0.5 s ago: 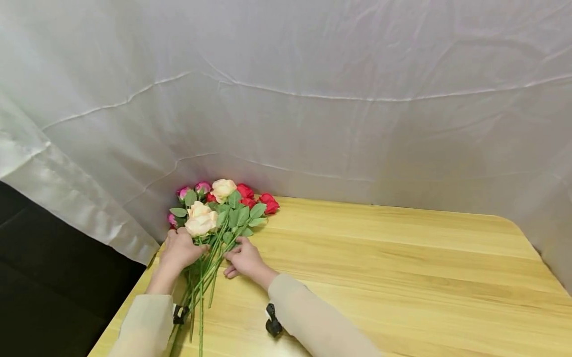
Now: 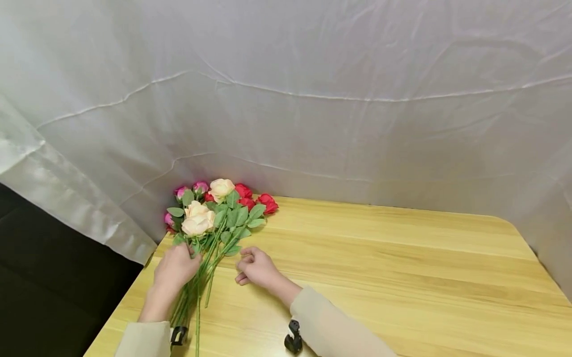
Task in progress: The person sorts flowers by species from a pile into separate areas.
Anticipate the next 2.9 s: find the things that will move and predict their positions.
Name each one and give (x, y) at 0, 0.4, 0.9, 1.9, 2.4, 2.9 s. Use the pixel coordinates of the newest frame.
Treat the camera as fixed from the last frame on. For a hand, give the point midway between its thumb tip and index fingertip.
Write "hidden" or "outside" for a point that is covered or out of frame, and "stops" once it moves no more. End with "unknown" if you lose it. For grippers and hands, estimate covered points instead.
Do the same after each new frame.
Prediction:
leafless peach rose: (199, 248) (199, 249) (199, 251) (203, 243) (207, 234) hidden
red rose with few leaves: (248, 226) (248, 226) (249, 230) (254, 233) (257, 234) hidden
left hand: (197, 258) (195, 267) (197, 265) (203, 234) (206, 224) unknown
right hand: (239, 258) (227, 280) (207, 301) (206, 288) (217, 284) unknown

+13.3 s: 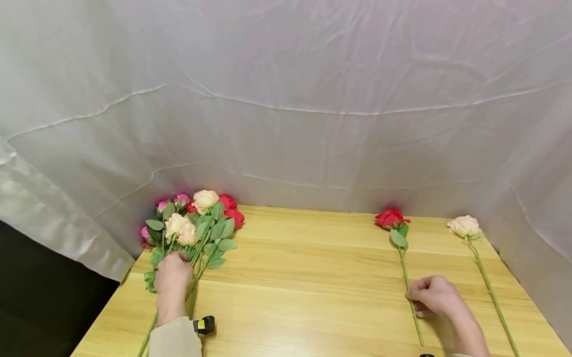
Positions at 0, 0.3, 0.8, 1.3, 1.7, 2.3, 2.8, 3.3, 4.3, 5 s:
leafy peach rose: (205, 232) (205, 232) (204, 232) (205, 229) (203, 220) (206, 197) (223, 193) (249, 198) (277, 207) (292, 205)
left hand: (189, 260) (190, 260) (190, 259) (194, 257) (200, 249) (220, 234) (245, 230) (271, 236) (295, 247) (286, 241)
right hand: (410, 294) (409, 295) (409, 294) (406, 283) (400, 261) (350, 244) (320, 247) (301, 256) (300, 266) (312, 267)

